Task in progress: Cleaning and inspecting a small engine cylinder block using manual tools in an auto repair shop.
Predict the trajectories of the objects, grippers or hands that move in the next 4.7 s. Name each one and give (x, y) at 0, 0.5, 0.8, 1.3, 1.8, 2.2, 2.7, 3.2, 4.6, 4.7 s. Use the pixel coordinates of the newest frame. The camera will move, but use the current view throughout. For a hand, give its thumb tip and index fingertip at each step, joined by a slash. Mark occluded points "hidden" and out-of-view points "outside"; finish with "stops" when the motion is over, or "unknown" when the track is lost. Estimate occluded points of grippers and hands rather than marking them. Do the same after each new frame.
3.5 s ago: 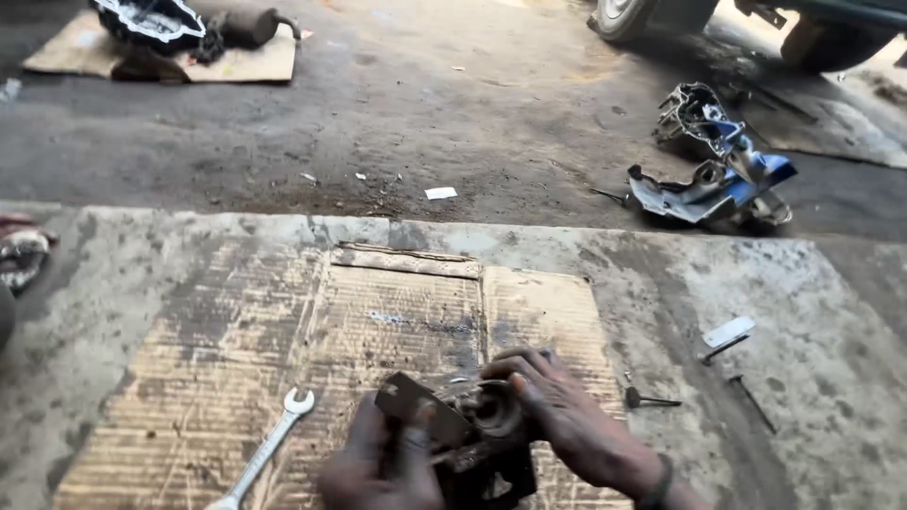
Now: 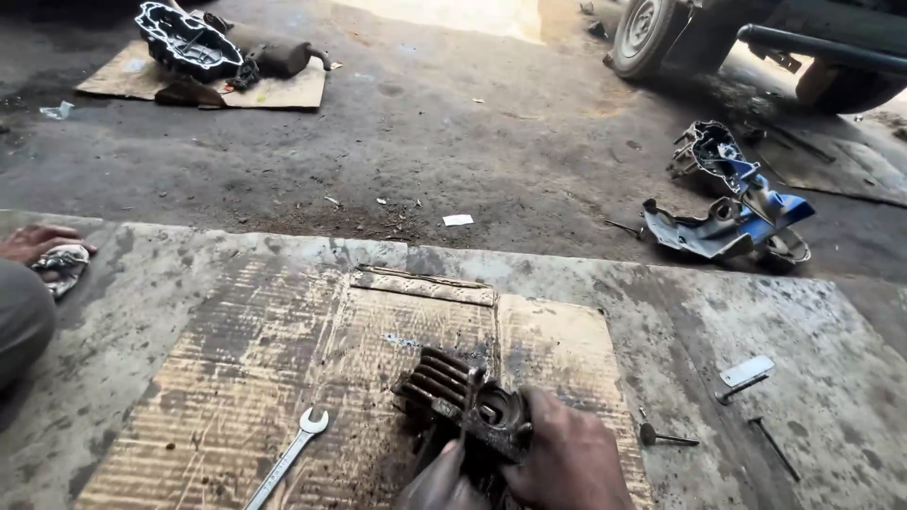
dark finned engine cylinder head: (465, 414) (465, 418) (472, 429) (469, 420) (468, 444) (478, 460) (481, 463) (476, 467) (478, 483) (477, 480)
flat metal scraper blade: hidden hidden hidden (452, 447) (427, 412) (391, 509) hidden hidden hidden hidden
right hand: (513, 461)/(529, 391) (498, 459)/(526, 409) (513, 462)/(523, 413) (518, 461)/(527, 419) (535, 464)/(526, 399) (523, 472)/(524, 407) (518, 471)/(518, 408) (515, 474)/(520, 408) (540, 473)/(513, 413) (538, 472)/(510, 416)

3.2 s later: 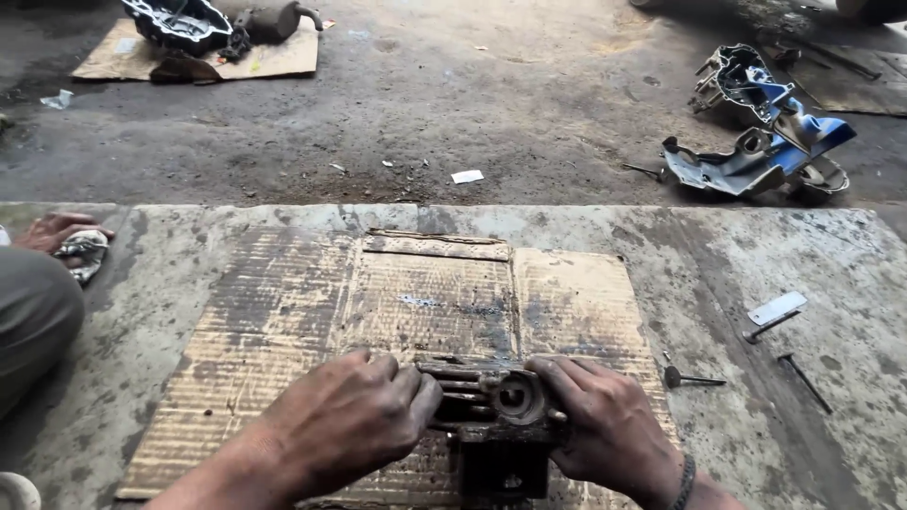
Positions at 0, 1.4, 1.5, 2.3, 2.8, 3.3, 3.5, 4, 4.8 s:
dark finned engine cylinder head: (490, 421) (493, 436) (491, 432) (490, 423) (490, 433) (497, 446) (496, 437) (493, 452) (489, 412)
left hand: (404, 403)/(411, 389) (400, 494)/(441, 466) outside/(446, 474) (472, 500)/(479, 452) outside/(471, 458) outside/(439, 469) outside/(426, 466) (412, 498)/(435, 457) (354, 441)/(382, 428)
right hand: (530, 425)/(531, 361) (555, 422)/(524, 366) (552, 421)/(520, 370) (560, 412)/(526, 365) (546, 421)/(520, 370) (551, 430)/(520, 368) (547, 434)/(525, 367) (541, 436)/(518, 382) (515, 407)/(510, 357)

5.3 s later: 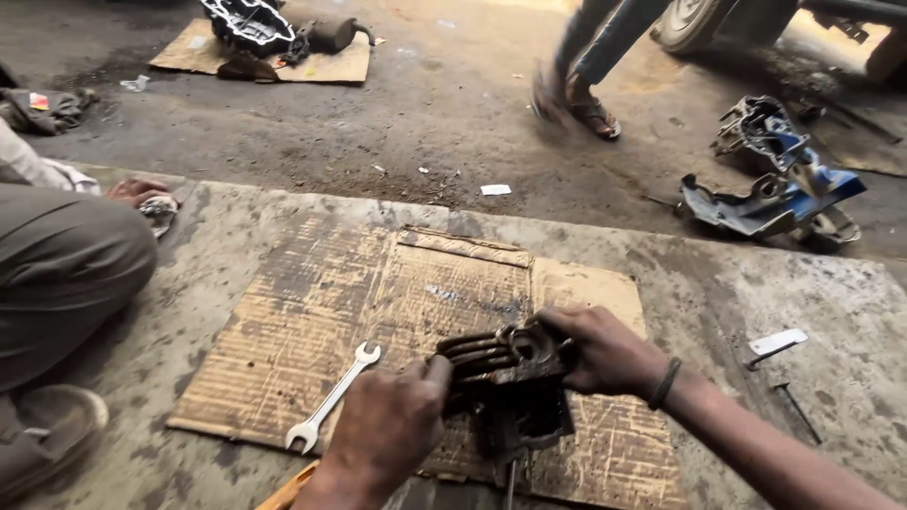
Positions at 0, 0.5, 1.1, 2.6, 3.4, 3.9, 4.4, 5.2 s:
dark finned engine cylinder head: (510, 382) (505, 389) (516, 385) (514, 386) (505, 401) stops
left hand: (415, 381)/(427, 385) (423, 393)/(432, 388) (453, 381)/(455, 386) (432, 379)/(429, 392) (424, 410)/(433, 403) (423, 407)/(446, 384) (414, 432)/(426, 404) (409, 420)/(435, 387)
right hand: (532, 378)/(534, 337) (536, 376)/(528, 334) (541, 376)/(533, 336) (541, 380)/(536, 333) (544, 386)/(528, 344) (544, 390)/(527, 343) (548, 388)/(529, 342) (542, 384)/(528, 338)

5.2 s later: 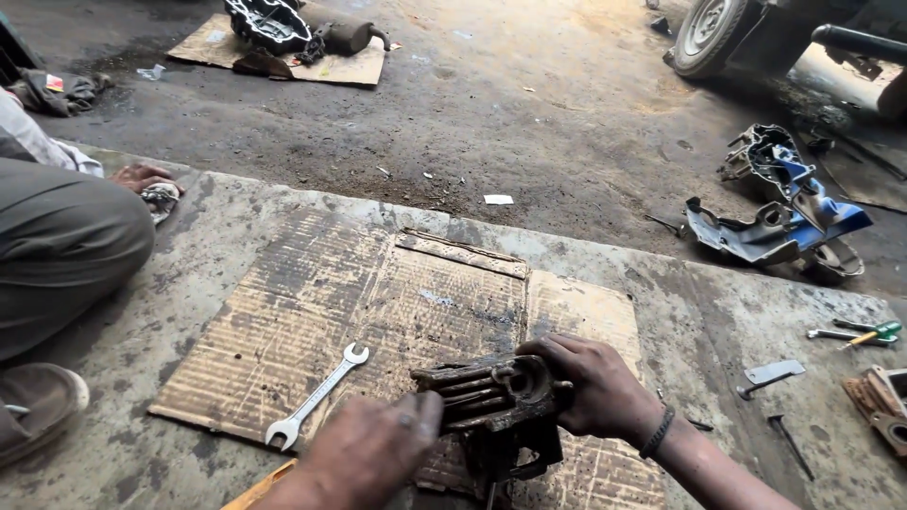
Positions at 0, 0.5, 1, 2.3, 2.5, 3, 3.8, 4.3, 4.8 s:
flat metal scraper blade: hidden hidden hidden (434, 410) (438, 395) (435, 400) (431, 408) (423, 414) (413, 420)
left hand: (395, 430)/(423, 397) (391, 419)/(417, 394) (449, 391)/(408, 419) (397, 442)/(394, 425) (402, 417)/(401, 397) (442, 389)/(459, 363) (404, 434)/(383, 426) (415, 418)/(430, 395) (372, 449)/(381, 427)
right hand: (531, 400)/(520, 353) (531, 409)/(522, 358) (532, 409)/(521, 358) (530, 407)/(521, 354) (529, 405)/(521, 353) (529, 400)/(518, 351) (500, 347)/(500, 343) (494, 347)/(497, 360) (496, 345)/(494, 356)

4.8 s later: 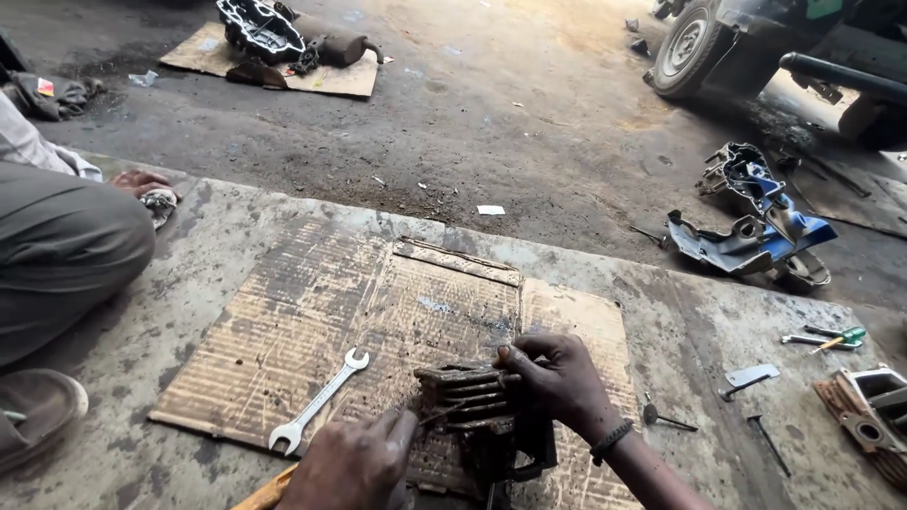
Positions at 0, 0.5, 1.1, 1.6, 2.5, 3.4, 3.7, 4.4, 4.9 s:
flat metal scraper blade: (424, 421) (439, 405) (444, 404) (450, 402) hidden (359, 395) (473, 385) hidden hidden
left hand: (384, 448)/(393, 427) (398, 429)/(405, 412) (451, 412)/(440, 397) (412, 427)/(417, 398) (439, 425)/(437, 400) (356, 428)/(361, 402) (420, 414)/(432, 383) (402, 408)/(434, 379) (415, 406)/(432, 383)

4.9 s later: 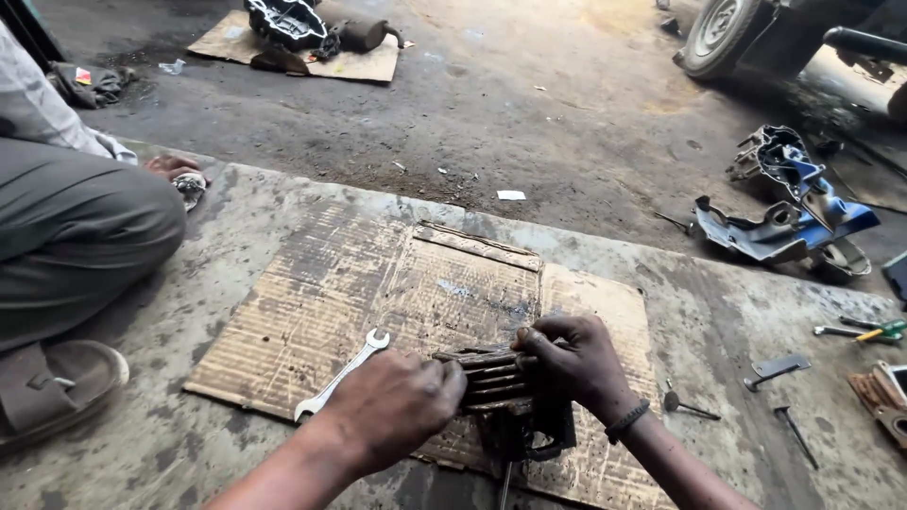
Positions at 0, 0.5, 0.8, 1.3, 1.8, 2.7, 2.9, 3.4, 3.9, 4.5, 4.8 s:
flat metal scraper blade: hidden hidden hidden hidden hidden hidden (389, 412) (365, 392) (456, 434) hidden hidden
left hand: (430, 388)/(447, 366) (432, 368)/(436, 370) (441, 366)/(445, 371) (418, 374)/(437, 364) (448, 391)/(449, 372) (378, 397)/(386, 403) (365, 422)/(366, 418) (357, 414)/(350, 408) (449, 476)/(445, 438) (419, 449)/(419, 439) (424, 443)/(427, 443)
right hand: (524, 330)/(520, 339) (524, 326)/(522, 345) (513, 340)/(528, 349) (523, 332)/(526, 337) (522, 341)/(525, 345) (528, 342)/(526, 349) (532, 343)/(523, 349) (538, 340)/(527, 347) (538, 345)/(526, 349) stops

